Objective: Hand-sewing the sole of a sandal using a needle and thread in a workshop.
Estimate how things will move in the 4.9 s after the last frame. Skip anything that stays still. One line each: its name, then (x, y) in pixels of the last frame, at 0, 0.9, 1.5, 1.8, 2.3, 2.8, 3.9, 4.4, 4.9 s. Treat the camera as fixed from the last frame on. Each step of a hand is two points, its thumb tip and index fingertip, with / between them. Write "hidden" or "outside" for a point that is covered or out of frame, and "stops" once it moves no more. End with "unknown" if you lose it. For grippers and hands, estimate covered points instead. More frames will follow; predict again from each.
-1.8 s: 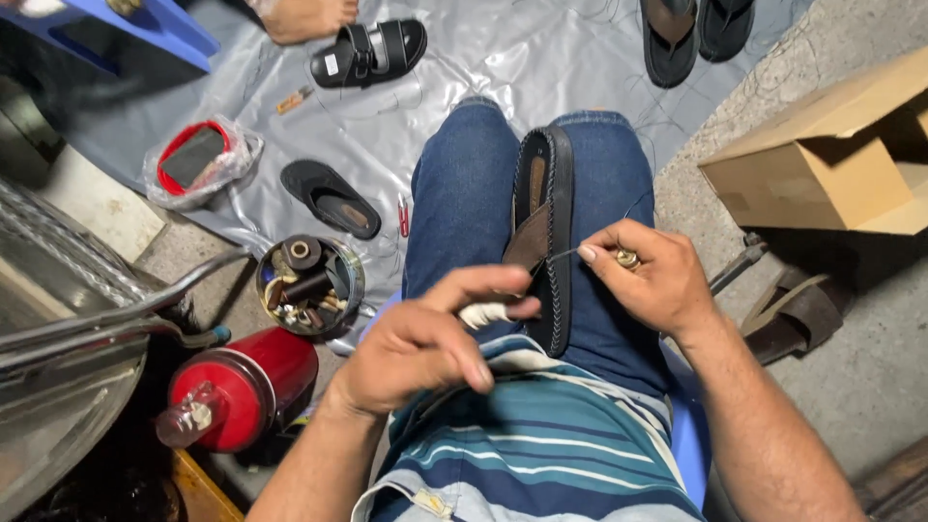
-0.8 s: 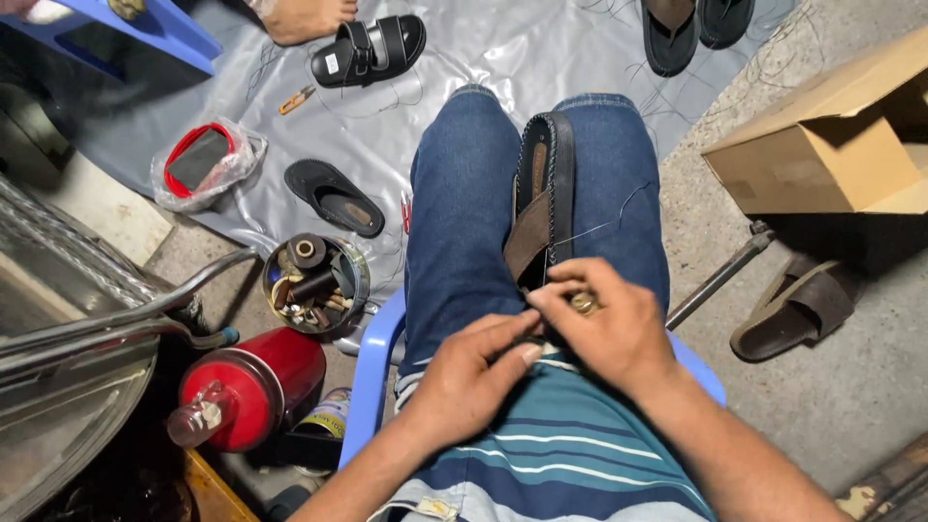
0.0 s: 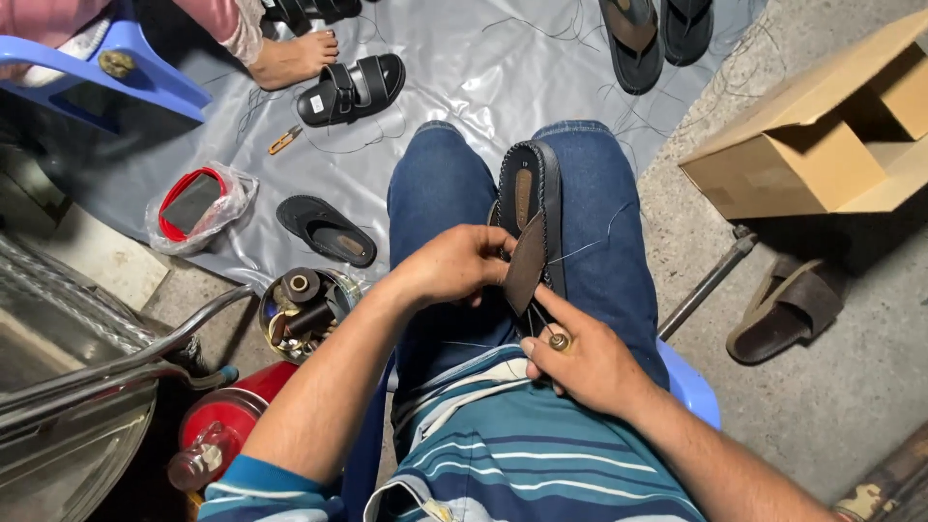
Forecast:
black sandal with brown strap: (532, 246) (523, 248) (523, 248) (521, 246) (520, 244) (521, 243) (517, 236) (525, 227) (501, 239)
wooden-handled sewing awl: (555, 339) hidden hidden hidden hidden hidden hidden hidden (610, 261)
thin dark sewing thread: (583, 248) (549, 269) (544, 271) hidden hidden hidden hidden hidden hidden
left hand: (517, 271)/(526, 258) (306, 225)/(311, 205) (498, 289)/(490, 221) (511, 277)/(499, 264) (504, 271)/(498, 263) (505, 271)/(499, 265) (512, 301)/(518, 279) (526, 297)/(536, 270) (471, 293)/(481, 271)
right hand: (531, 346)/(532, 283) (572, 287)/(573, 280) (575, 287)/(554, 247) (569, 278)/(541, 254) (578, 265)/(542, 252) (577, 264)/(540, 248) (560, 266)/(537, 258) (554, 254)/(555, 252) (673, 231)/(662, 217)

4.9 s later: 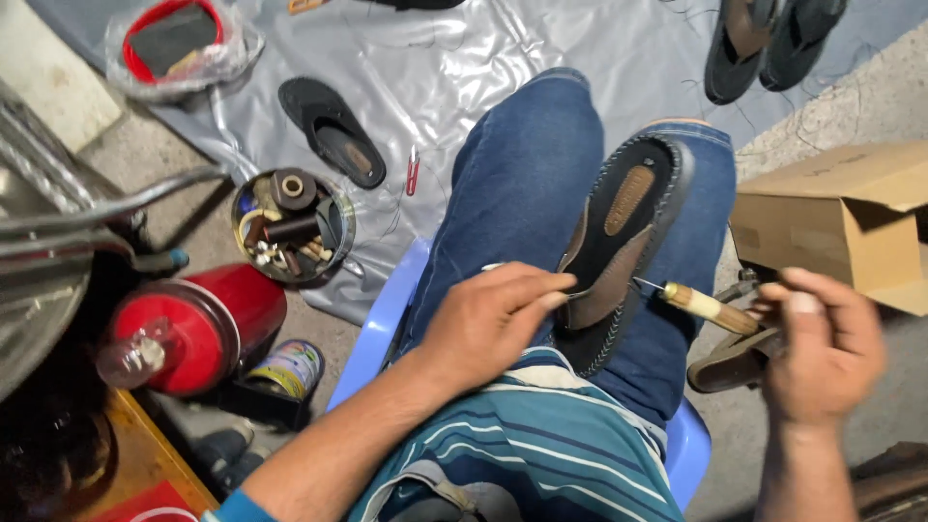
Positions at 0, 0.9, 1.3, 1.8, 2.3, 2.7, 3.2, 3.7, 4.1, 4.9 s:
black sandal with brown strap: (619, 254) (640, 280) (652, 280) (653, 269) (659, 278) (640, 277) (625, 262) (625, 253) (626, 258) (630, 260)
thin dark sewing thread: hidden hidden hidden hidden (515, 298) hidden hidden hidden hidden (647, 285)
left hand: (559, 302)/(574, 279) (613, 319)/(611, 289) (634, 316)/(604, 326) (624, 282)/(599, 304) (279, 31)/(283, 12) (570, 275)/(599, 253) (566, 284)/(570, 278) (590, 244)/(597, 217) (589, 284)/(614, 244) (615, 294)/(616, 238)
right hand: (789, 299)/(780, 279) (630, 363)/(627, 330) (625, 367)/(635, 318) (601, 387)/(586, 356) (744, 399)/(731, 387) (665, 327)/(665, 285) (657, 312)/(643, 289) (653, 300)/(645, 275) (650, 304)/(639, 280) (673, 314)/(687, 250)

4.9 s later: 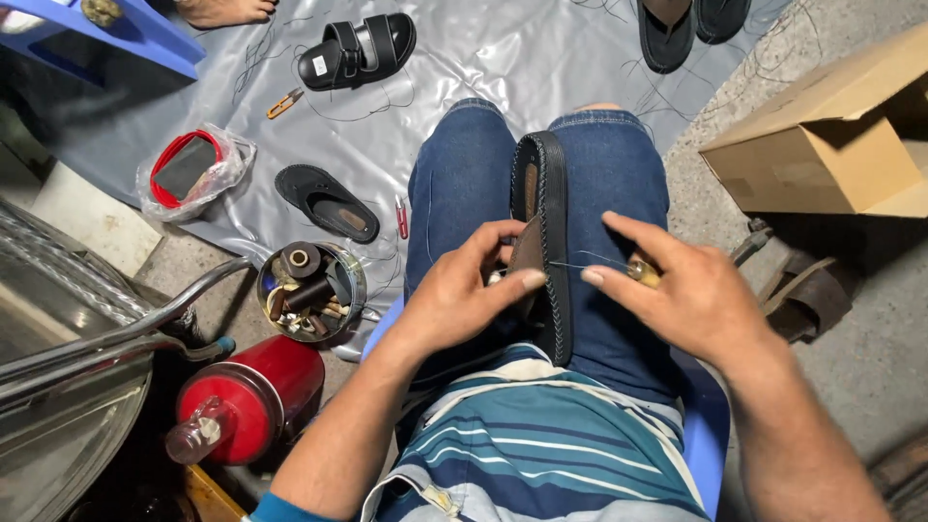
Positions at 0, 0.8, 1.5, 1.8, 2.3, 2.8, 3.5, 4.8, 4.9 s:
black sandal with brown strap: (542, 246) (541, 252) (540, 254) (541, 249) (544, 247) (543, 250) (545, 241) (514, 248) (514, 248)
wooden-handled sewing awl: (641, 270) (623, 272) (634, 279) (599, 296) (586, 278) (649, 257) (737, 215) (587, 257) (595, 260)
thin dark sewing thread: (571, 265) (564, 269) (568, 274) (554, 296) (545, 286) (558, 280) (608, 259) (542, 258) (537, 258)
left hand: (534, 280)/(529, 231) (539, 271)/(519, 234) (537, 264)/(539, 248) (533, 259)/(533, 249) (528, 249)/(531, 246) (537, 247)/(542, 243) (520, 257)/(536, 250) (441, 202)/(475, 181) (469, 235)/(495, 202)
right hand: (595, 285)/(603, 225) (585, 271)/(592, 284) (590, 274)/(593, 288) (563, 293)/(545, 287) (541, 273)/(535, 270) (592, 261)/(591, 207) (718, 198)/(726, 160) (550, 252)/(549, 239) (555, 260)/(555, 247)

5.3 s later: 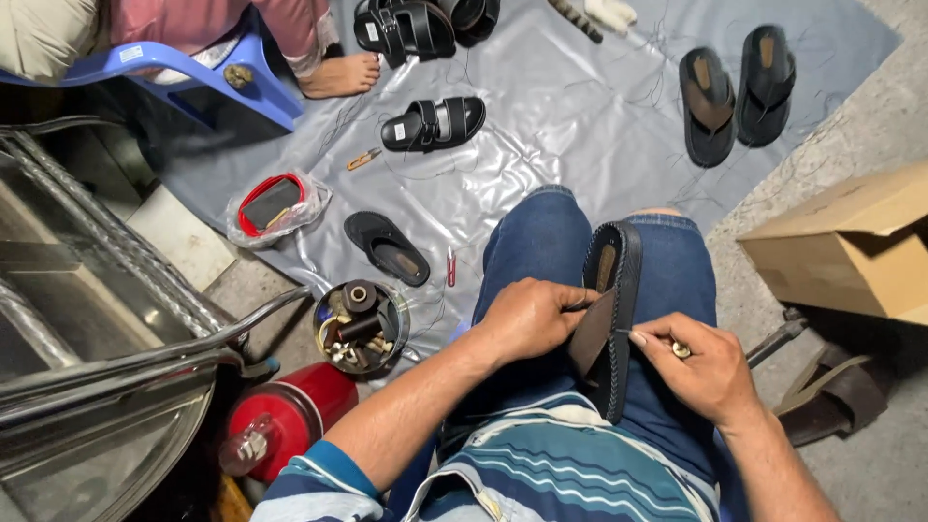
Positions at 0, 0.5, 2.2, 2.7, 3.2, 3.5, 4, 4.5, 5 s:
black sandal with brown strap: (608, 319) (607, 327) (635, 349) (646, 353) (648, 357) (638, 355) (615, 330) stops
wooden-handled sewing awl: (677, 348) (670, 346) (667, 355) (669, 356) (669, 358) (741, 382) (642, 347) (634, 340) hidden
thin dark sewing thread: (621, 332) (617, 331) hidden hidden (573, 349) (676, 361) hidden hidden hidden
right hand: (635, 339)/(635, 335) (633, 336)/(637, 318) (644, 348)/(644, 323) (644, 349)/(644, 324) (644, 352)/(645, 326) (703, 374)/(699, 344) (660, 361)/(640, 345) (660, 351)/(633, 337) (656, 374)/(628, 339)

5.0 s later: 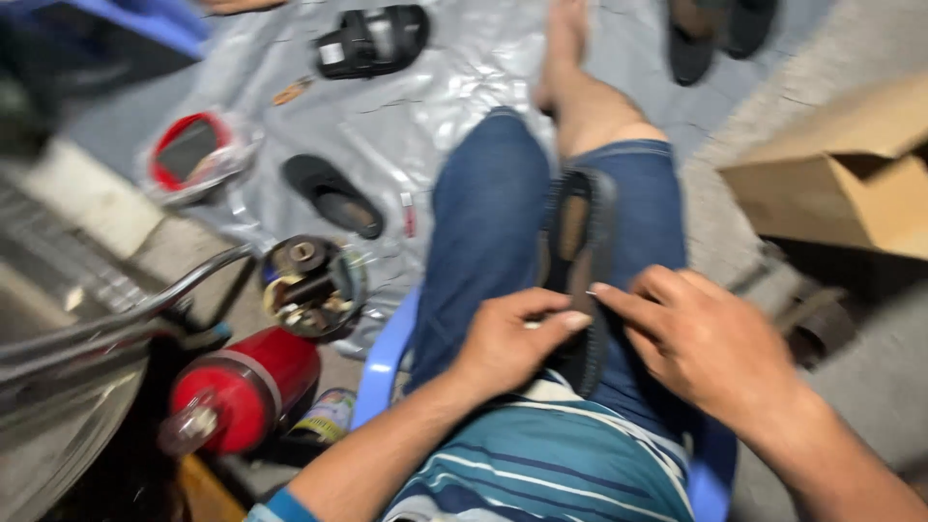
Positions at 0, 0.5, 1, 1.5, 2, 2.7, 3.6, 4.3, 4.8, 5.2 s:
wooden-handled sewing awl: hidden hidden hidden hidden hidden (644, 321) (656, 298) (672, 313) (662, 323) hidden
thin dark sewing thread: hidden hidden hidden hidden (614, 294) (602, 300) (600, 297) (604, 294) (598, 296) (505, 295)
left hand: (581, 320)/(580, 306) (555, 322)/(557, 298) (549, 277)/(563, 271) (553, 303)/(567, 270) (596, 325)/(599, 255) (581, 323)/(591, 314) (514, 312)/(534, 299) (541, 280)/(564, 248) (553, 277)/(568, 251) (409, 226)/(404, 195)
right hand: (628, 329)/(596, 291) (600, 315)/(598, 292) (608, 313)/(597, 288) (606, 316)/(595, 290) (695, 336)/(641, 286) (614, 324)/(621, 311) (616, 286)/(611, 277) (628, 291)/(614, 280) (622, 305)/(607, 288) (676, 332)/(641, 287)

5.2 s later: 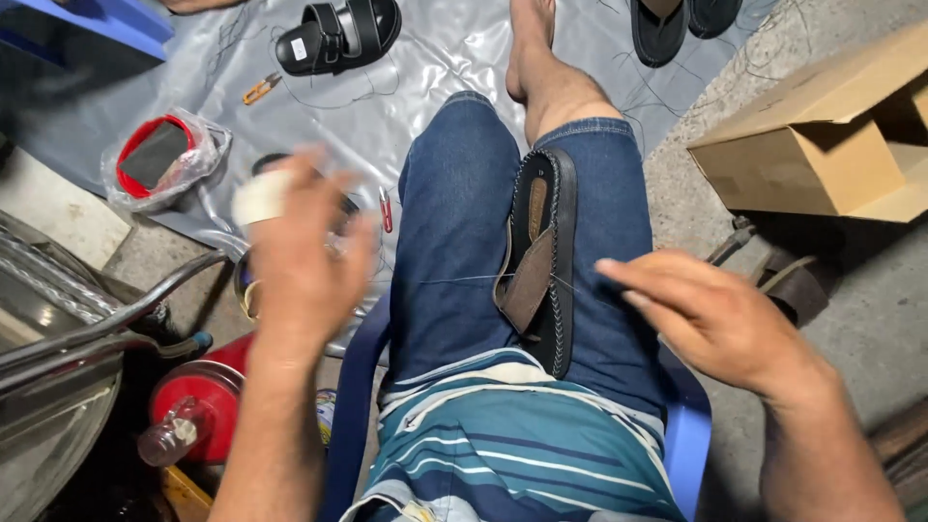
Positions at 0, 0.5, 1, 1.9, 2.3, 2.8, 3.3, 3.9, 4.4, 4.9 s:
black sandal with brown strap: (541, 261) (543, 260) (542, 254) (527, 237) (539, 246) (538, 251) (540, 253) (549, 258) stops
wooden-handled sewing awl: hidden hidden hidden hidden hidden hidden hidden hidden (624, 294) (604, 300)
thin dark sewing thread: (464, 278) (578, 289) (578, 289) (578, 289) hidden hidden hidden (577, 263) (573, 272) (569, 280)
left hand: (364, 215)/(356, 183) (526, 288)/(521, 280) (566, 303)/(563, 292) (541, 297)/(542, 281) (547, 303)/(552, 283) (500, 270)/(522, 263) (515, 283)/(538, 246) (541, 274)/(559, 234) (559, 276)/(563, 264) (544, 313)/(546, 303)
right hand: (636, 306)/(600, 263) (604, 283)/(564, 266) (592, 297)/(574, 266) (563, 268)/(553, 263) (566, 274)/(561, 264) (578, 282)/(562, 259) (577, 287)/(562, 262) (678, 301)/(624, 249) (589, 304)/(575, 249) (578, 301)/(589, 301)

